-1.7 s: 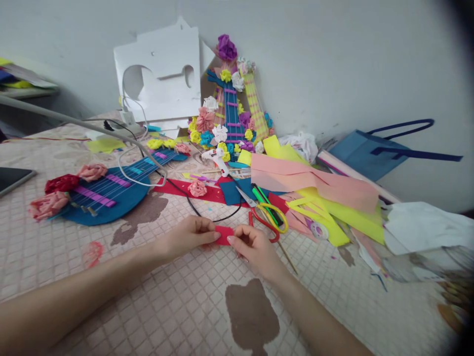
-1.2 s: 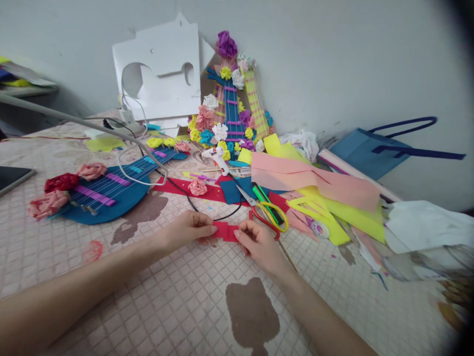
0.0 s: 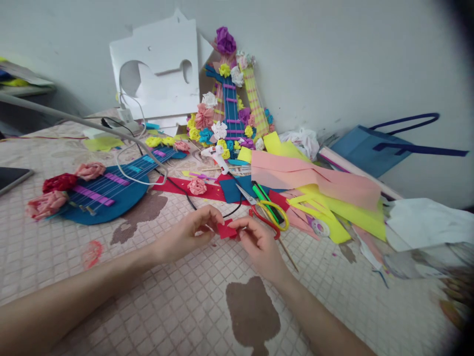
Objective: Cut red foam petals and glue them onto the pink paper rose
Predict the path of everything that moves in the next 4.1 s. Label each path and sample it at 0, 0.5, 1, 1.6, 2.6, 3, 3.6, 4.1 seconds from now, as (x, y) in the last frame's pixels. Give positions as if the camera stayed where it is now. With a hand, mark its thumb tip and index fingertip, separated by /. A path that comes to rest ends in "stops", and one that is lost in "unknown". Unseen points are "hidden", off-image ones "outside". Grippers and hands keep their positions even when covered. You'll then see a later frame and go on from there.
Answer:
small red foam piece: (226, 229) (228, 237) (227, 241) (223, 237) (222, 234) (224, 238) (224, 238) (224, 235)
left hand: (216, 234)/(223, 227) (227, 241)/(224, 242) (226, 243)/(221, 229) (229, 241)/(221, 243) (228, 237)/(219, 242) (226, 237)/(219, 242) (227, 237)/(217, 242) (229, 238)/(221, 241)
right hand: (241, 233)/(229, 229) (232, 235)/(231, 223) (232, 233)/(227, 226) (231, 236)/(229, 225) (227, 235)/(230, 241) (226, 237)/(228, 242) (226, 235)/(227, 242) (229, 232)/(231, 239)

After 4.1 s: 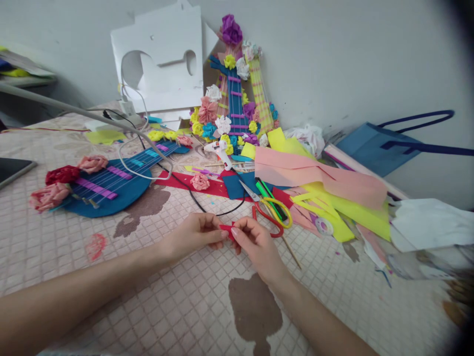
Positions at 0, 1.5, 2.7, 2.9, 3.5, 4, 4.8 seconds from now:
scissors with red and yellow handles: (261, 205) (261, 205) (261, 205) (261, 205) (261, 205) (260, 204) (247, 218)
left hand: (232, 234)/(225, 237) (229, 226)/(220, 232) (235, 247)/(228, 248) (235, 246)/(227, 249) (230, 227)/(223, 234) (225, 219)/(217, 225) (226, 221)/(219, 227)
right hand: (233, 228)/(234, 235) (226, 236)/(232, 242) (229, 229)/(232, 237) (227, 231)/(231, 239) (224, 234)/(232, 243) (266, 217)/(271, 210) (228, 235)/(243, 219)

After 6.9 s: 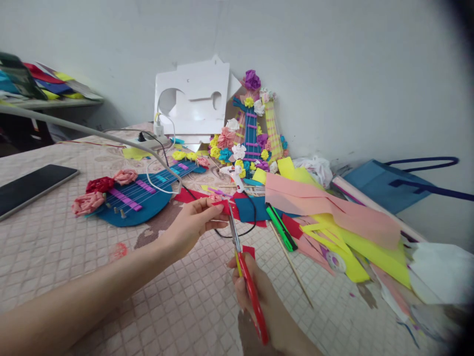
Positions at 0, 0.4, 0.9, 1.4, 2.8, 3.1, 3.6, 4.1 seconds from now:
small red foam piece: (224, 208) (223, 207) (224, 207) (226, 209) (233, 233) (239, 247) (244, 250) (241, 252)
scissors with red and yellow handles: (241, 257) (240, 256) (240, 255) (241, 255) (272, 229) (279, 233) stops
left hand: (226, 207)/(220, 209) (226, 207)/(219, 210) (226, 205)/(219, 209) (228, 209)/(221, 212) (238, 231)/(231, 237) (245, 249)/(237, 252) (248, 248)/(242, 252) (242, 251)/(239, 244)
right hand: (227, 274)/(235, 278) (233, 269)/(236, 277) (231, 267)/(236, 277) (235, 269)/(232, 278) (275, 240)/(280, 238) (267, 242)/(263, 242) (247, 256)/(251, 262) (246, 251)/(249, 260)

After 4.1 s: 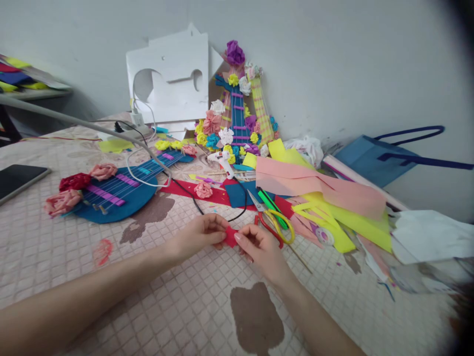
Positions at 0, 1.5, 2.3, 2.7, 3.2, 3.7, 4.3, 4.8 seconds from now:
left hand: (231, 236)/(228, 229) (234, 242)/(229, 235) (235, 243)/(228, 246) (235, 244)/(227, 247) (235, 243)/(229, 248) (235, 239)/(231, 250) (236, 244)/(229, 250) (239, 249)/(231, 253)

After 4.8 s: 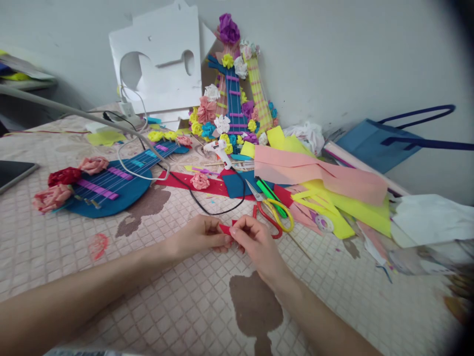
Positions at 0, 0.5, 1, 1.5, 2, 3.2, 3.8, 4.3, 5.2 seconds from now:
small red foam piece: (226, 229) (226, 229) (228, 235) (227, 227) (225, 227) (223, 234) (209, 205) stops
scissors with red and yellow handles: (263, 204) (263, 204) (263, 204) (263, 204) (262, 203) (248, 218) (234, 231) stops
left hand: (236, 239)/(229, 243) (236, 245)/(228, 246) (230, 228)/(221, 232) (232, 230)/(224, 234) (230, 230)/(219, 232) (230, 234)/(225, 238) (212, 202)/(206, 205) stops
right hand: (231, 228)/(235, 237) (230, 226)/(235, 237) (234, 222)/(235, 235) (233, 225)/(237, 232) (265, 218)/(272, 211) (229, 236)/(237, 232) (226, 247)/(233, 249) (221, 253)/(230, 252) (224, 251)/(234, 252)

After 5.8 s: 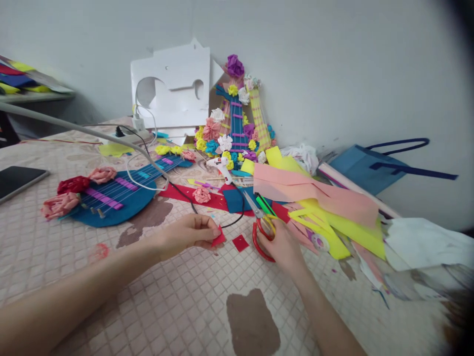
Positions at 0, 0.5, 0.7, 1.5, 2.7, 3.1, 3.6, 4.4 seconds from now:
small red foam piece: (218, 237) (225, 246) (224, 248) (231, 246) (226, 248) (226, 240) (223, 232) (228, 245)
scissors with red and yellow handles: (259, 218) (262, 218) (262, 218) (262, 218) (262, 218) (262, 218) (259, 220) (252, 226)
left hand: (223, 234)/(216, 237) (230, 243)/(223, 247) (232, 244)/(224, 249) (229, 244)/(227, 242) (230, 245)/(222, 250) (231, 242)/(223, 245) (227, 234)/(219, 238) (234, 245)/(225, 251)
right hand: (261, 230)/(266, 222) (239, 241)/(235, 243) (230, 247)/(230, 253) (236, 237)/(240, 249) (230, 247)/(236, 251) (241, 237)/(241, 244) (264, 232)/(269, 226) (236, 240)/(247, 235)

